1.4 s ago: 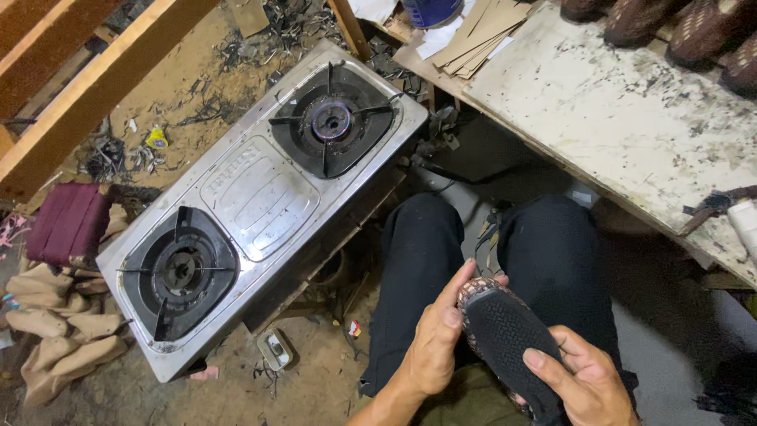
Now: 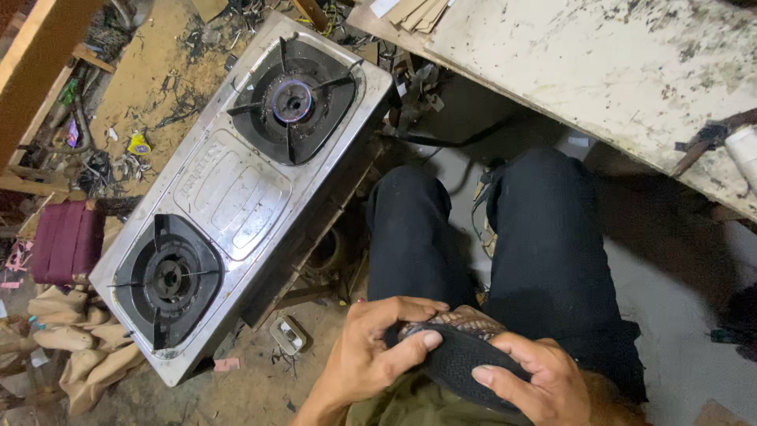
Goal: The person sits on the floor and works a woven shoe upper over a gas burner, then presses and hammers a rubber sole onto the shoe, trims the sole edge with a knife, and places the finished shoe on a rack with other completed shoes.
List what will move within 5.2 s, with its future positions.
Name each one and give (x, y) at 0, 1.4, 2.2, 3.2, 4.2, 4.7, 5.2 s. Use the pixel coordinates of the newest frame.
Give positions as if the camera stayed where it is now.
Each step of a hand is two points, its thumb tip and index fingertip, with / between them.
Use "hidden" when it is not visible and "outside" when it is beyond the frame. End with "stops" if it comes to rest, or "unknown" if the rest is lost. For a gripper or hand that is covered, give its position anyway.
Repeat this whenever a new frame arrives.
brown woven shoe with black sole on a wooden last: (464, 349) (473, 357) (497, 297) (494, 293) (488, 328) (481, 304) (472, 332)
left hand: (433, 334)/(428, 317) (457, 363)/(460, 342) (483, 314)/(469, 281) (484, 274)/(469, 266) (488, 297)/(480, 264) (484, 327)/(473, 285) (478, 353)/(459, 324)
right hand: (485, 378)/(483, 365) (487, 368)/(497, 366) (509, 286)/(517, 249) (509, 288)/(525, 267) (498, 325)/(511, 299) (498, 333)/(509, 308) (489, 351)/(495, 331)

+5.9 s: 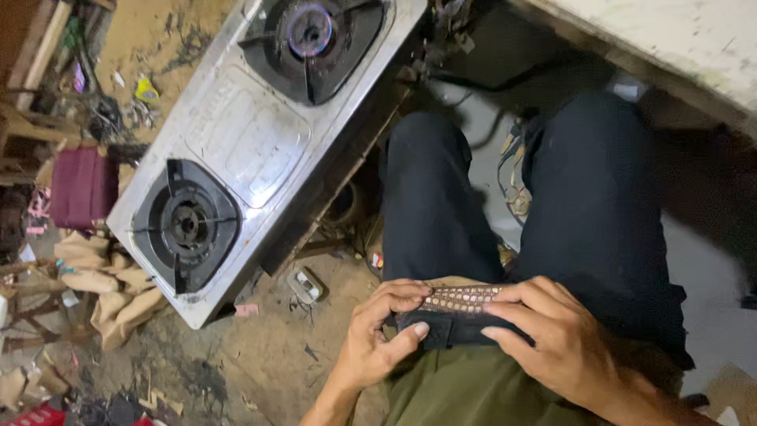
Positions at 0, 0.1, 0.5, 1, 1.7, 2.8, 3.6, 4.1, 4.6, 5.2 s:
brown woven shoe with black sole on a wooden last: (459, 310) (456, 312) (469, 311) (479, 307) (484, 307) (517, 326) (524, 352) (525, 362) stops
left hand: (423, 329)/(416, 309) (422, 332)/(419, 309) (450, 337)/(445, 311) (452, 326)/(443, 301) (458, 342)/(452, 316) (503, 361)/(520, 303) (513, 382)/(528, 323) (511, 392)/(531, 337) (511, 387)/(529, 330) (509, 391)/(541, 340)
right hand: (492, 333)/(493, 307) (484, 339)/(485, 312) (478, 335)/(496, 331) (505, 333)/(513, 300) (506, 318)/(521, 307) (531, 341)/(547, 325) (568, 378)/(577, 337) (566, 379)/(586, 371) (560, 384)/(569, 353) (551, 381)/(576, 373)

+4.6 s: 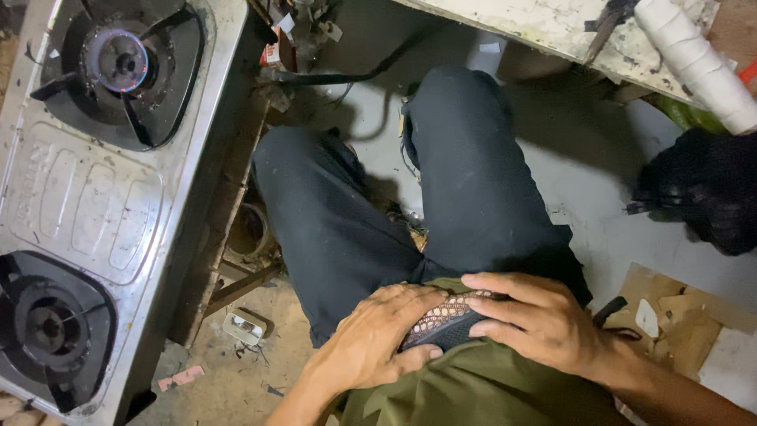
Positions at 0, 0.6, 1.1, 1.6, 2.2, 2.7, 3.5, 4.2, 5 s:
brown woven shoe with black sole on a wooden last: (440, 322) (443, 325) (452, 333) (460, 338) (407, 245) (415, 239) (431, 266) (428, 247) (432, 225)
hammer with white wrapped handle: (672, 38) (672, 38) (672, 38) (672, 38) hidden hidden outside (537, 214) (527, 201)
left hand: (436, 356)/(440, 295) (437, 360)/(450, 301) (436, 371)/(448, 315) (433, 378)/(451, 324) (365, 250)/(313, 142) (360, 234)/(332, 162) (372, 165)/(388, 145) (426, 146)/(425, 149) (458, 209)/(421, 169)
right hand: (480, 333)/(478, 303) (472, 334)/(489, 319) (479, 347)/(480, 317) (495, 349)/(485, 321) (444, 284)/(430, 224) (451, 280)/(454, 227) (642, 14)/outside (484, 218)/(478, 205) (481, 205)/(480, 205)

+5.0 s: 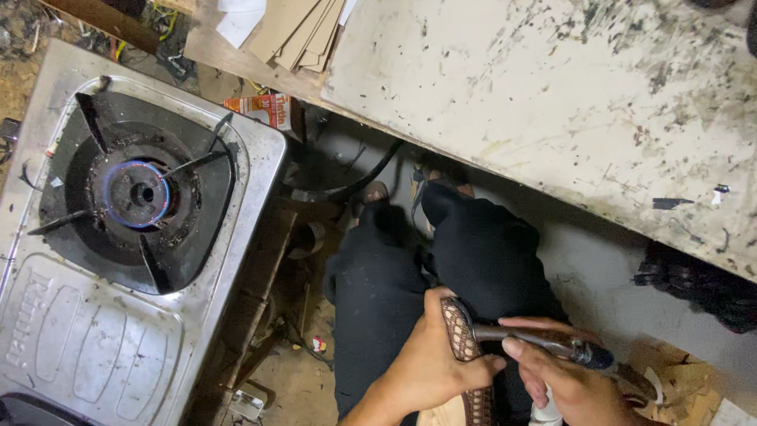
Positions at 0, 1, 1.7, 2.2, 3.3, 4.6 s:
brown woven shoe with black sole on a wooden last: (466, 376) (457, 385) (456, 377) outside outside (456, 342)
hammer with white wrapped handle: (568, 357) (560, 313) (552, 300) outside outside outside
left hand: (496, 366)/(449, 298) (489, 373)/(457, 299) (487, 381)/(458, 304) outside/(506, 404) outside (443, 354)/(492, 350)
right hand: (513, 341)/(507, 330) (501, 311)/(484, 296) (487, 329)/(480, 317) outside/(533, 380) outside outside

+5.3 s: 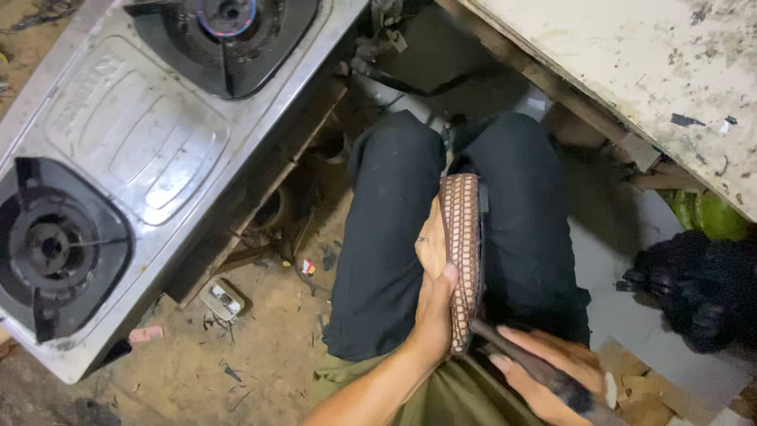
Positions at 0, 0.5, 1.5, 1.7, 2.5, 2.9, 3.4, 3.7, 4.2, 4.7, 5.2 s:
brown woven shoe with black sole on a wooden last: (457, 258) (445, 267) (459, 255) (453, 228) (421, 180) (446, 169) (441, 184) (453, 186) (465, 186) (457, 194) (463, 200)
hammer with white wrapped handle: (562, 385) (564, 335) (564, 312) (564, 306) stops
left hand: (445, 262)/(456, 245) (430, 281)/(456, 281) (402, 278)/(415, 229) (408, 286)/(411, 221) (389, 202)/(395, 158) (426, 208)/(437, 172) (426, 221)/(441, 194) (430, 217)/(439, 194) (455, 231)/(456, 203) (450, 237)/(448, 222) (453, 241)/(451, 224)
right hand: (494, 358)/(500, 327) (492, 335)/(493, 311) (524, 302)/(530, 269) (496, 266)/(502, 219) (439, 205)/(439, 174) (442, 204)/(449, 192) (446, 212)/(454, 190) (474, 222)/(478, 186) (477, 221)/(483, 209) (472, 222)/(483, 204) (494, 230)/(494, 209)

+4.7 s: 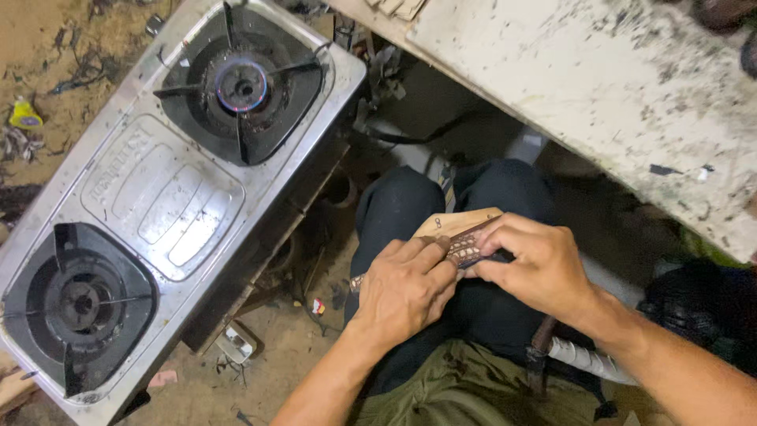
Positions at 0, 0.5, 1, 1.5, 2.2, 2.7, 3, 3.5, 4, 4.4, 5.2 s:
brown woven shoe with black sole on a wooden last: (459, 240) (466, 245) (455, 293) (457, 332) (454, 338) (449, 330) (443, 335) (444, 328) stops
hammer with white wrapped handle: (570, 355) (570, 355) (559, 357) (599, 390) (575, 347) (574, 368) (569, 335) (574, 298) (574, 290) (594, 373) (565, 288)
left hand: (454, 283)/(452, 268) (458, 287)/(454, 270) (487, 297)/(513, 214) (464, 292)/(454, 232) (465, 297)/(455, 263) (458, 293)/(452, 256) (449, 285)/(440, 263) (460, 287)/(451, 267) (460, 280)/(452, 261) (435, 254)/(434, 241) (455, 297)/(448, 272)
right hand: (475, 266)/(485, 249) (497, 274)/(496, 253) (543, 355)/(546, 314) (557, 375)/(554, 309) (506, 350)/(500, 334) (499, 372)/(489, 348) (522, 336)/(506, 319) (507, 317)/(497, 307) (506, 296)/(494, 287) (526, 362)/(513, 337) (513, 300)/(498, 291)

